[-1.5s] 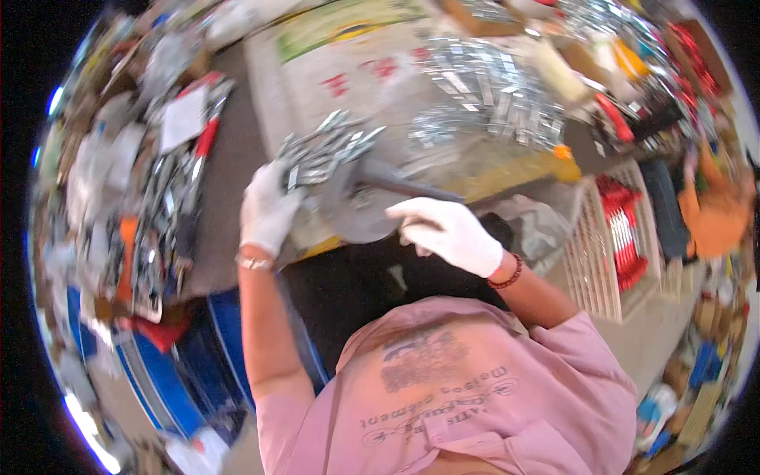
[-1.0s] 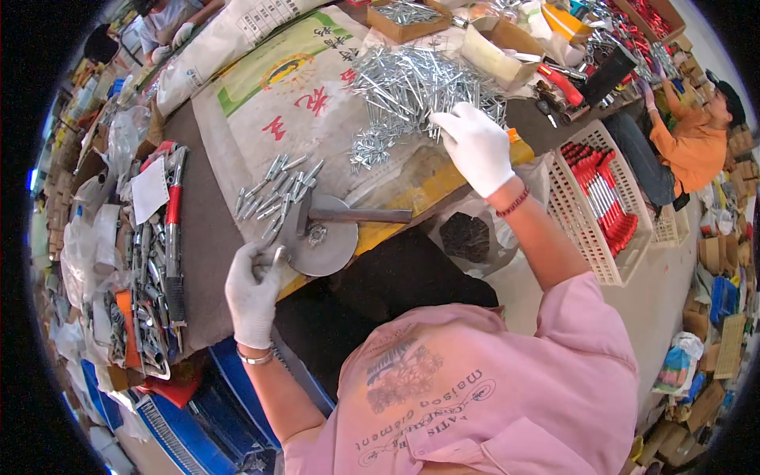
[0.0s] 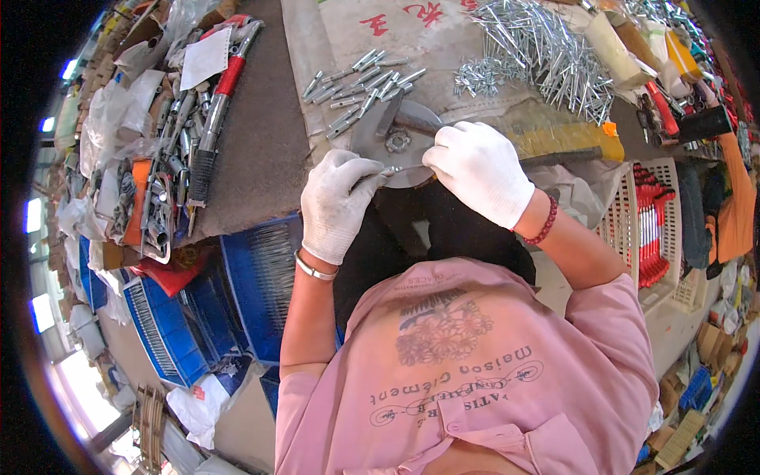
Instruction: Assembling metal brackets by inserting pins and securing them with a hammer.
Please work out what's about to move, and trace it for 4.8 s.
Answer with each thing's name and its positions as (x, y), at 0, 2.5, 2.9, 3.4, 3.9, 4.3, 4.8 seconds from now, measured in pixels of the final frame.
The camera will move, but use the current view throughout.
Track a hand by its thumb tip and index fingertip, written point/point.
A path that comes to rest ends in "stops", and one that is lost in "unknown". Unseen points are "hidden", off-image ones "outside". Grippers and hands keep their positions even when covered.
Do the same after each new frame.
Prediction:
hammer with dark handle: (417, 122) (417, 122) (436, 141) (419, 134) (419, 127) stops
short metal socket sleeve: (385, 172) (390, 170) (388, 171) (388, 173) (383, 177) (359, 187) (285, 293)
thin metal rod: (413, 167) hidden (422, 161) (422, 168) (409, 205) (388, 219) hidden
left hand: (378, 181)/(376, 172) (384, 181)/(381, 172) (382, 182)/(377, 176) (381, 184)/(378, 175) (378, 194)/(367, 162) (369, 209)/(345, 179) (289, 290)/(283, 293)
right hand: (441, 167)/(438, 165) (415, 167)/(403, 151) (470, 169)/(447, 141) (453, 160)/(435, 135) (424, 224)/(417, 218) (404, 238)/(396, 215) (449, 145)/(435, 121)

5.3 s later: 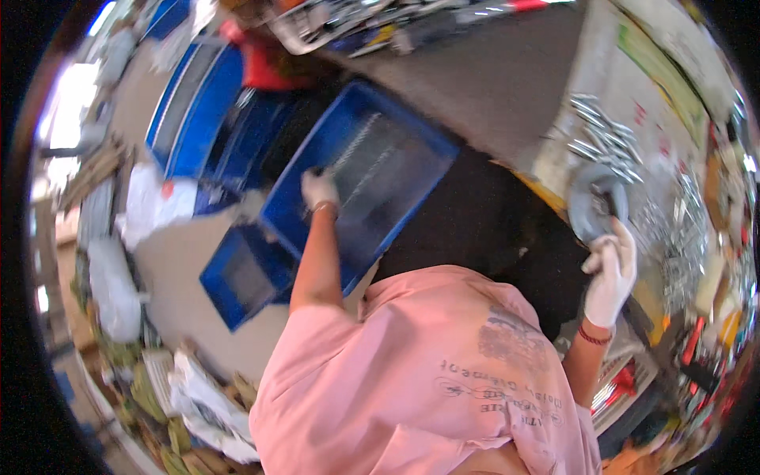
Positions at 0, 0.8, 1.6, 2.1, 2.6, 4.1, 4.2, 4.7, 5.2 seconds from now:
short metal socket sleeve: hidden (570, 147) (565, 196) (574, 208) hidden (572, 207) stops
left hand: (327, 173)/(316, 171) (569, 154)/(570, 146) (560, 197)/(567, 193) (572, 209)/(577, 203) (576, 205)/(578, 199) (562, 208)/(570, 207) (562, 207)/(570, 205) (563, 213)/(571, 210) (559, 200)/(567, 205)
right hand: (607, 244)/(611, 220) (616, 286)/(617, 273) (665, 273)/(668, 273) (595, 232)/(595, 235) (603, 243)/(601, 247) (594, 234)/(594, 229) (626, 233)/(628, 232) (638, 224)/(638, 223) (637, 221)/(638, 223)

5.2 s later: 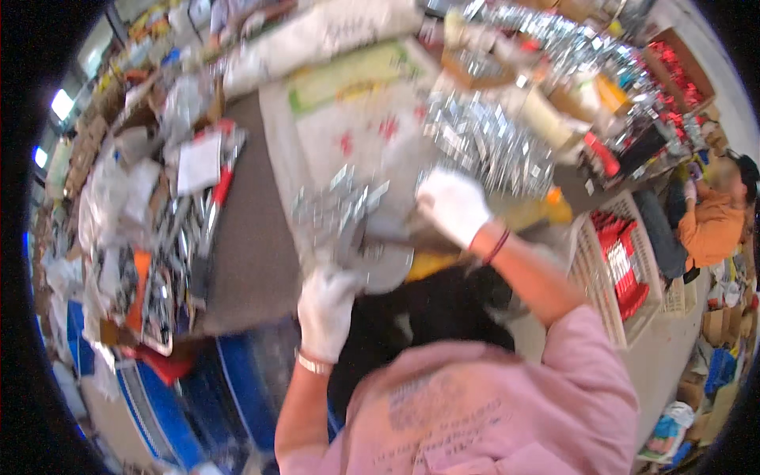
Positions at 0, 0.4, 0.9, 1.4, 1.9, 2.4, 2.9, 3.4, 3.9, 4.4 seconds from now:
hammer with dark handle: (392, 237) (392, 237) (392, 237) (392, 237) (392, 237) (383, 245) (391, 272) (392, 244) stops
short metal socket sleeve: (361, 285) (360, 285) (363, 278) (366, 271) (367, 280) (367, 278) (365, 279) (367, 285) (353, 288) (278, 379)
thin metal rod: (387, 275) (386, 275) hidden hidden hidden (393, 268) (383, 277) (389, 290) (378, 315) hidden
left hand: (351, 287)/(356, 284) (358, 292)/(356, 287) (353, 292)/(354, 287) (357, 280)/(358, 276) (362, 288)/(359, 285) (362, 287)/(360, 282) (361, 289)/(359, 281) (359, 292)/(356, 280) (363, 307)/(339, 282) (287, 378)/(281, 378)
right hand: (423, 204)/(427, 203) (394, 245)/(396, 238) (368, 284)/(369, 280) (377, 261)/(376, 256) (380, 274)/(378, 270) (415, 245)/(403, 226) (427, 281)/(398, 265) (411, 297)/(412, 289) (393, 333)/(388, 323) (407, 258)/(392, 232)

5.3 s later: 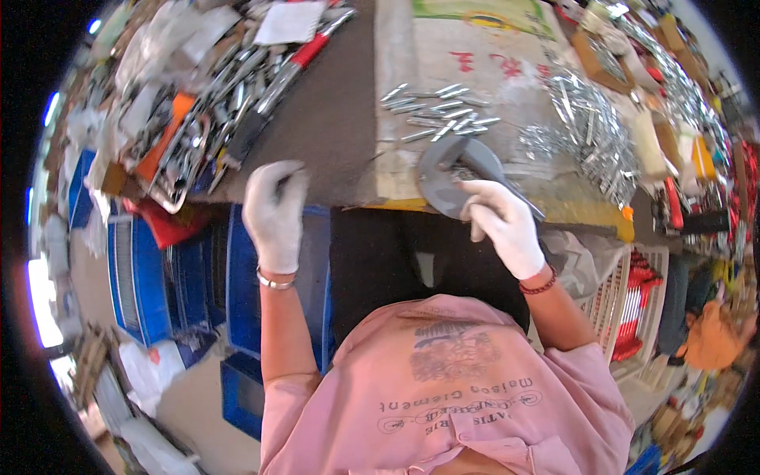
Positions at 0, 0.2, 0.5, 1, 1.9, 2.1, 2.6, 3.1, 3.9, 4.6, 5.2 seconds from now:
hammer with dark handle: (489, 176) (489, 176) (489, 176) (489, 176) (489, 176) (489, 176) (489, 176) (489, 176) (489, 176) (476, 162) (476, 195)
short metal socket sleeve: hidden hidden (412, 122) (428, 184) (429, 193) (431, 194) stops
thin metal rod: hidden hidden hidden (574, 130) (456, 196) (456, 197) (451, 198) (466, 200) (457, 198) (466, 207) (458, 201)
left hand: (297, 177)/(294, 170) (398, 138)/(404, 127) (404, 135)/(413, 116) (423, 187)/(426, 174) (421, 200)/(424, 191) (423, 200)/(425, 190) (425, 202)/(429, 192) stops
right hand: (473, 210)/(460, 188) (461, 225)/(452, 212) (578, 180)/(577, 174) (575, 150)/(576, 144) (483, 203)/(482, 200) (482, 205)/(480, 203) (477, 204)/(472, 200) (519, 149)/(518, 149) (478, 183)/(481, 182) (485, 182)/(480, 161) (500, 219)/(483, 194)

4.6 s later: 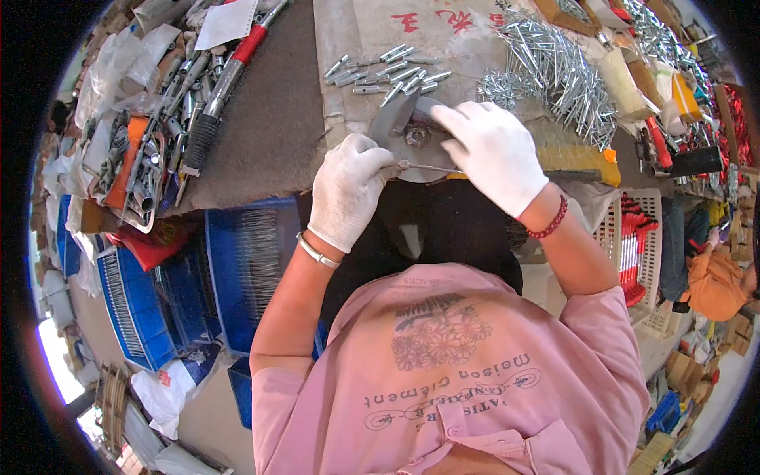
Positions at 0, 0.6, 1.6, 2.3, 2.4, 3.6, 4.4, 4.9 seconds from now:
hammer with dark handle: (437, 120) (442, 154) (446, 124) stops
short metal socket sleeve: (400, 165) (400, 161) (400, 166) (267, 291) (270, 277) hidden hidden hidden
thin metal rod: (433, 169) (424, 164) (420, 200) hidden hidden hidden hidden hidden
short metal socket sleeve: hidden hidden hidden hidden hidden (355, 68) (328, 98) (365, 136)
left hand: (392, 173)/(392, 164) (391, 171)/(392, 162) (387, 185)/(380, 154) (280, 267)/(271, 267) (281, 268)/(273, 270) (354, 65)/(349, 58) (330, 95)/(328, 96) (368, 137)/(370, 133)
right hand: (450, 140)/(442, 118) (471, 177)/(447, 152) (432, 226)/(426, 214) (469, 154)/(456, 128) (473, 153)/(460, 127) (433, 163)/(418, 153) (558, 131)/(556, 123) (545, 109)/(546, 112)

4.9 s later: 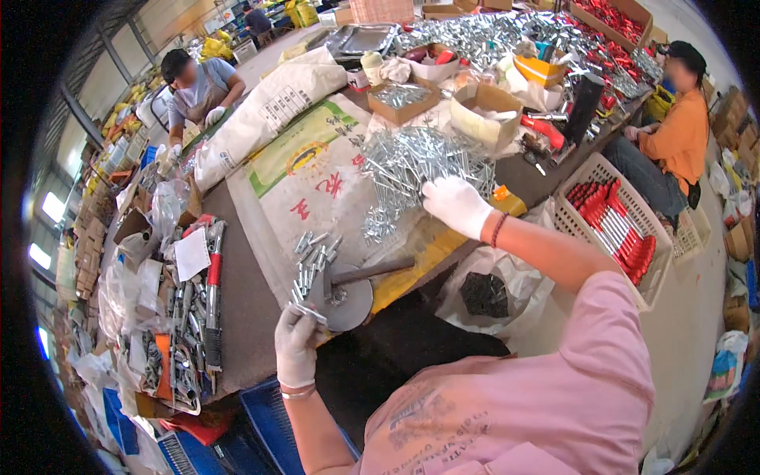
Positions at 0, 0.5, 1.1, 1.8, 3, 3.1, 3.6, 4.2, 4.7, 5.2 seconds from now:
hammer with dark handle: (360, 274) (360, 274) (360, 274) (360, 274) (360, 274) (360, 274) (360, 274) (364, 298) (359, 302) (368, 280)
short metal socket sleeve: (309, 312) (333, 318) (337, 318) (341, 319) stops
left hand: (309, 312)/(312, 308) (335, 320)/(331, 315) (339, 325)/(336, 319) (339, 327)/(336, 321) stops
right hand: (430, 206)/(433, 207) (416, 242)/(414, 240) (373, 301)/(371, 301) (373, 304)/(367, 305) (377, 256)/(376, 253) (360, 295)/(359, 290) (355, 316)/(351, 313) (385, 306)/(355, 302) (381, 315)/(352, 301) (381, 317)/(385, 308)

